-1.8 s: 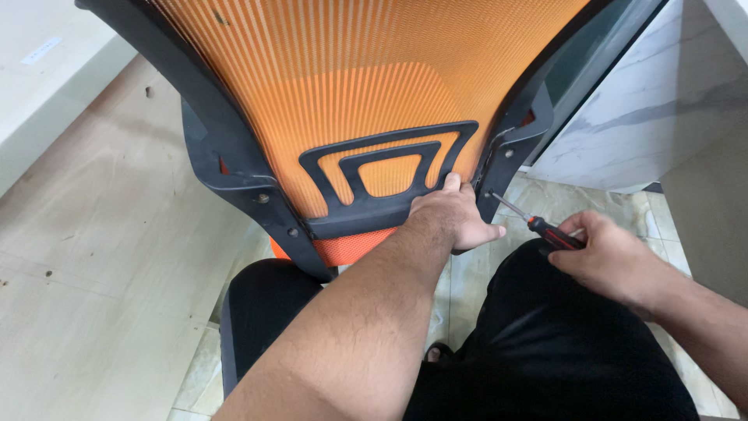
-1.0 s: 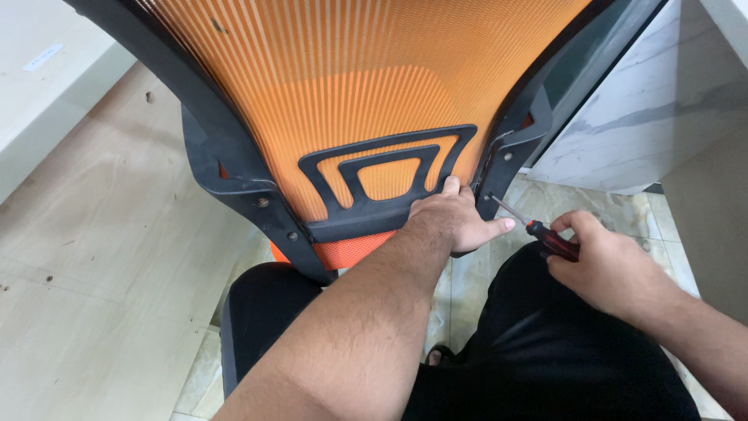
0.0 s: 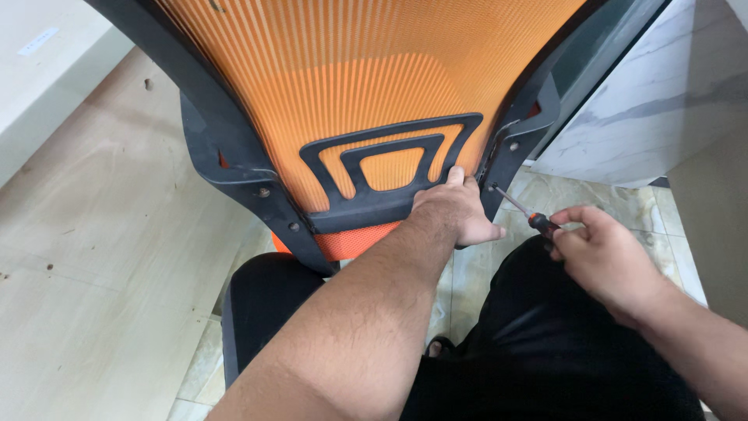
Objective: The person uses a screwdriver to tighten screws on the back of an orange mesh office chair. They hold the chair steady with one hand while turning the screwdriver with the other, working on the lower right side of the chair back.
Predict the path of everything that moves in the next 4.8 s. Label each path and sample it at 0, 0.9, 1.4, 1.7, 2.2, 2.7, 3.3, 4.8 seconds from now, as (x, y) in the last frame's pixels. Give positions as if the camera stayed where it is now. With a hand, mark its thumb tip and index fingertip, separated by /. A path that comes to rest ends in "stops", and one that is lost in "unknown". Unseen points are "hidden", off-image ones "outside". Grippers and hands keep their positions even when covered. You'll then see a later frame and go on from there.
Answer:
left hand: (503, 236)/(465, 183) (513, 202)/(469, 192) (517, 207)/(467, 186) (494, 230)/(468, 190) (517, 202)/(472, 189) (498, 231)/(470, 190) (509, 206)/(470, 188) (508, 210)/(469, 187)
right hand: (556, 235)/(549, 228) (562, 237)/(547, 253) (551, 236)/(551, 247) (539, 254)/(537, 254) (563, 238)/(550, 251) (571, 242)/(586, 230) (578, 246)/(591, 242) (567, 245)/(581, 230)

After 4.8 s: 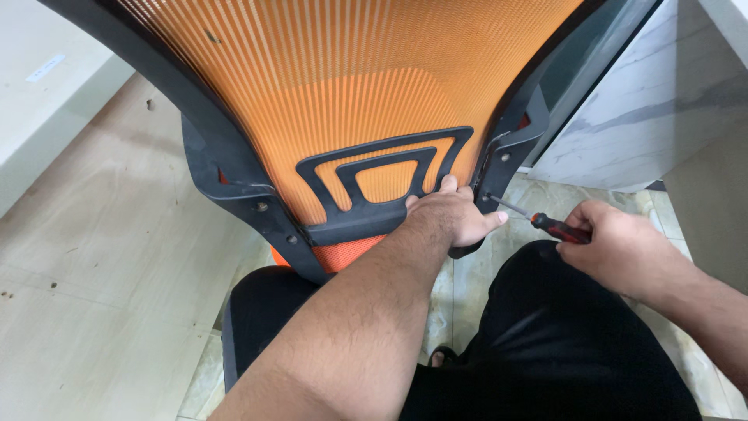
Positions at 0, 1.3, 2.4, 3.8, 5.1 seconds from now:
right hand: (562, 248)/(575, 234) (542, 243)/(551, 243) (544, 233)/(537, 238) (555, 244)/(560, 232) (561, 234)/(571, 224)

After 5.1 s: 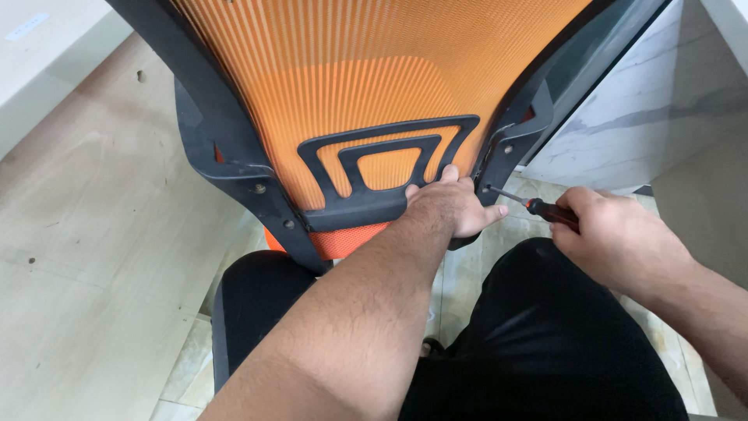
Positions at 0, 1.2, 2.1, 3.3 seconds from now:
red and black screwdriver: (540, 208) (534, 226) (539, 217) (552, 221)
left hand: (505, 210)/(465, 188) (496, 218)/(462, 190) (466, 214)/(462, 200) (555, 199)/(549, 220)
right hand: (563, 232)/(572, 222) (544, 228)/(541, 243) (557, 243)/(565, 230) (555, 241)/(561, 228)

